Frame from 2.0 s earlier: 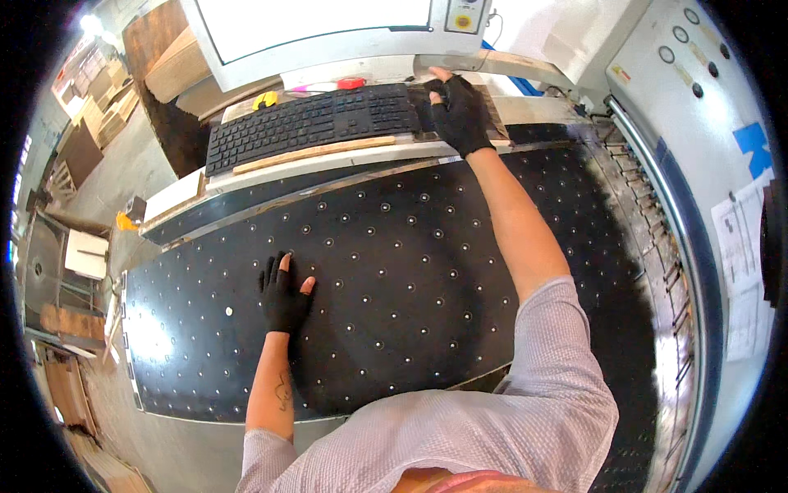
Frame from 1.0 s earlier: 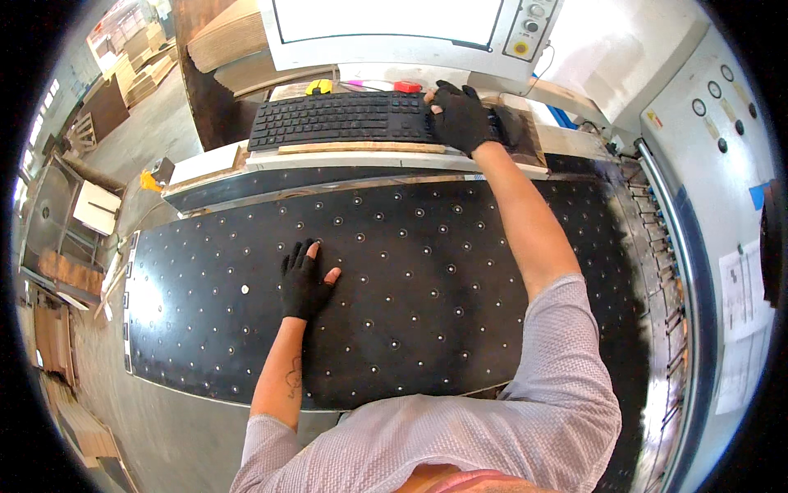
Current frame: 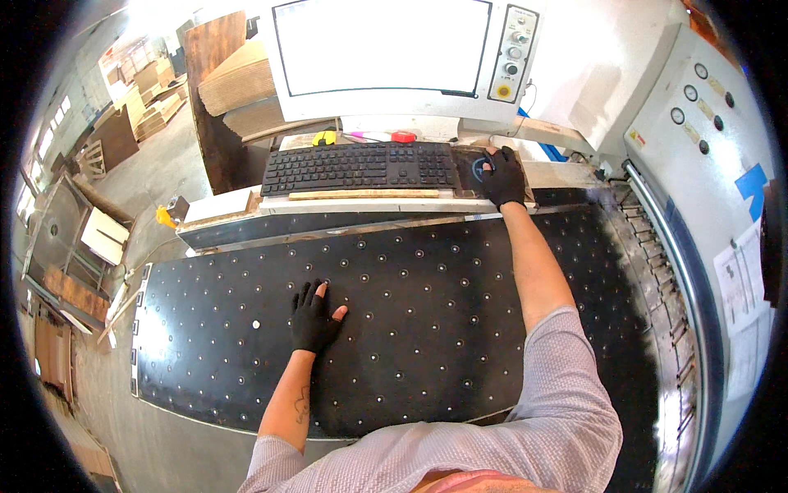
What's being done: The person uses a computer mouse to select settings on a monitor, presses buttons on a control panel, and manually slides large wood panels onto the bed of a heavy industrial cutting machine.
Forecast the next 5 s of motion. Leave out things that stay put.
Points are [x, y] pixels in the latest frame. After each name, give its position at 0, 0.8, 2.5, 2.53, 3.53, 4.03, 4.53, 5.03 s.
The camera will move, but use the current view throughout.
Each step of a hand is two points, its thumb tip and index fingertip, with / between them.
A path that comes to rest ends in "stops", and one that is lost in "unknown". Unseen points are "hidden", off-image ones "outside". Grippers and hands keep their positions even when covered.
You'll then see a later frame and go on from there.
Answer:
left hand: [343, 309]/[324, 285] [345, 309]/[323, 283] [345, 307]/[326, 283] [345, 307]/[326, 283] [342, 306]/[323, 281] [330, 306]/[316, 283] [338, 303]/[328, 288] [326, 311]/[316, 293]
right hand: [485, 167]/[488, 149] [486, 167]/[490, 149] [483, 162]/[489, 142] [480, 161]/[485, 141] [483, 162]/[487, 147] [468, 165]/[477, 153] [464, 162]/[474, 148] [459, 161]/[471, 144]

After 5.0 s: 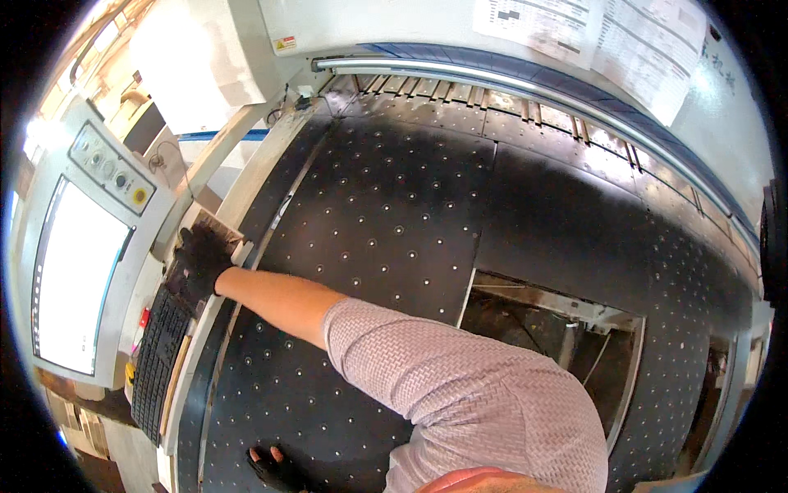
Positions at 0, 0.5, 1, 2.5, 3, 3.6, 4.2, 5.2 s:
black computer mouse: [197, 246] [188, 260] [196, 254] [187, 268] [197, 245] [198, 238] [195, 250] [196, 247]
right hand: [188, 272]/[182, 246] [188, 274]/[177, 255] [189, 273]/[184, 247] [174, 310]/[169, 309] [201, 251]/[189, 236] stops

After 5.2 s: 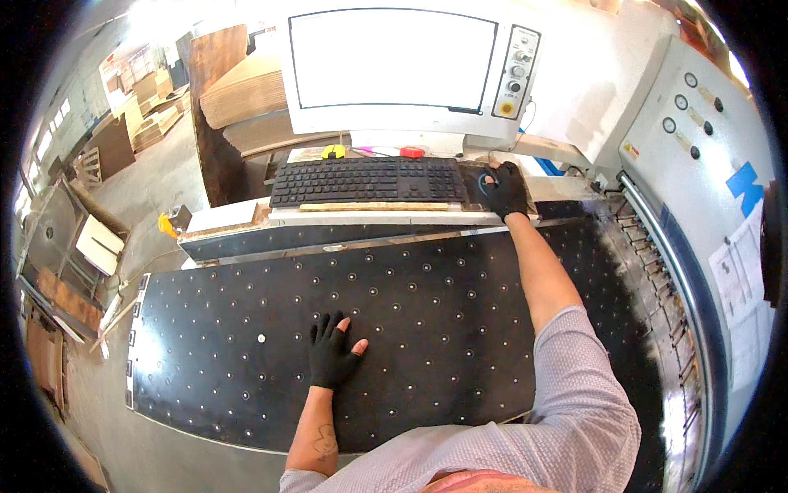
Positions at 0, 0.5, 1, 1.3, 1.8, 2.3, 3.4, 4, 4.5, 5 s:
right hand: [489, 180]/[493, 163] [488, 181]/[492, 166] [490, 179]/[494, 165] [488, 180]/[492, 166] [443, 177]/[437, 167] [476, 169]/[475, 158] [460, 171]/[455, 164] [487, 181]/[491, 166] [491, 178]/[494, 164] [488, 177]/[495, 158]

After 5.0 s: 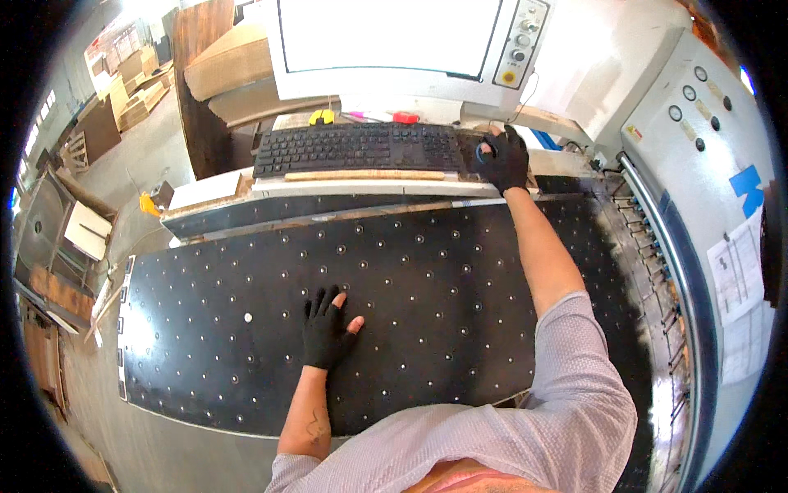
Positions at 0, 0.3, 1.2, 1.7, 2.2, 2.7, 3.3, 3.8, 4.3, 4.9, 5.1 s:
black computer mouse: [499, 145] [497, 150] [497, 147] [503, 148] [503, 147] [505, 150] [503, 149] [502, 149] [500, 147] [509, 158] [509, 158]
left hand: [358, 320]/[341, 296] [357, 321]/[339, 297] [358, 323]/[340, 298] [358, 322]/[340, 296] [358, 322]/[340, 298] [358, 322]/[341, 296] [357, 323]/[340, 297] [357, 322]/[340, 298] [354, 320]/[338, 296] [348, 318]/[333, 294] [384, 311]/[374, 283]
right hand: [482, 146]/[490, 128] [445, 142]/[438, 131] [487, 148]/[486, 135] [486, 149]/[491, 134] [487, 151]/[492, 134] [489, 153]/[494, 139] [488, 151]/[495, 133] [484, 150]/[489, 135] [485, 150]/[490, 133] [467, 232]/[491, 201] [517, 335]/[542, 311]

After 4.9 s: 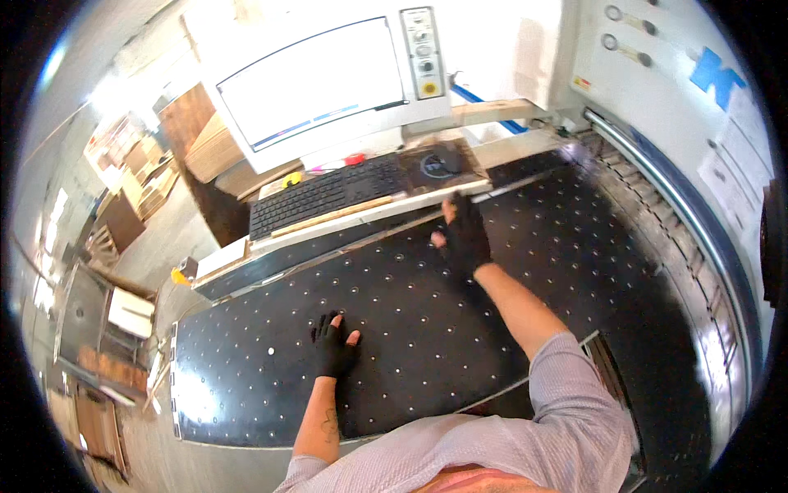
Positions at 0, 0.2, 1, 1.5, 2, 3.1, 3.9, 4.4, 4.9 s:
stack of black laminated wood panels: hidden hidden hidden hidden hidden outside outside outside [587, 386]
left hand: [359, 333]/[343, 316] [386, 321]/[375, 299] outside unknown
right hand: [442, 236]/[454, 202] [515, 321]/[536, 292] unknown

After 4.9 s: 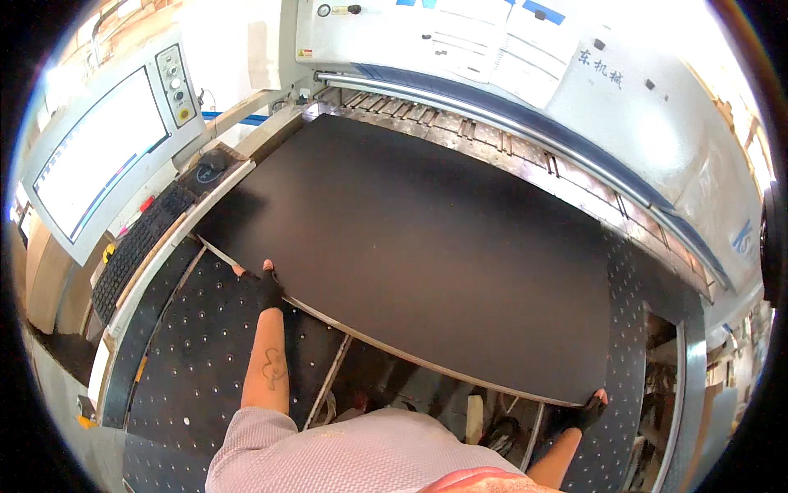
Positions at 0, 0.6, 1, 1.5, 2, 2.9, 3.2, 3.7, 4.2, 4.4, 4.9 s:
stack of black laminated wood panels: [425, 246] [425, 208] [453, 192] [456, 174] [447, 161] [462, 165] [456, 166] [457, 166] [445, 163] [445, 161] [426, 155]
left hand: [268, 263]/[237, 265] [275, 240]/[243, 244] [295, 210]/[262, 212] [313, 174]/[284, 177] [320, 164]/[292, 167] [368, 154]/[335, 169] [368, 155]/[343, 170] [322, 177]/[303, 185] [311, 206]/[313, 214] [343, 198]/[343, 205] [392, 165]/[372, 176]
right hand: [602, 393]/[601, 391] [606, 352]/[608, 348] [603, 323]/[605, 321] [595, 283]/[599, 281] [595, 261]/[601, 260] [589, 250]/[591, 254] [582, 238]/[576, 253] [531, 220]/[551, 208] [431, 200]/[435, 163] [432, 202]/[438, 166] [434, 204]/[436, 169]

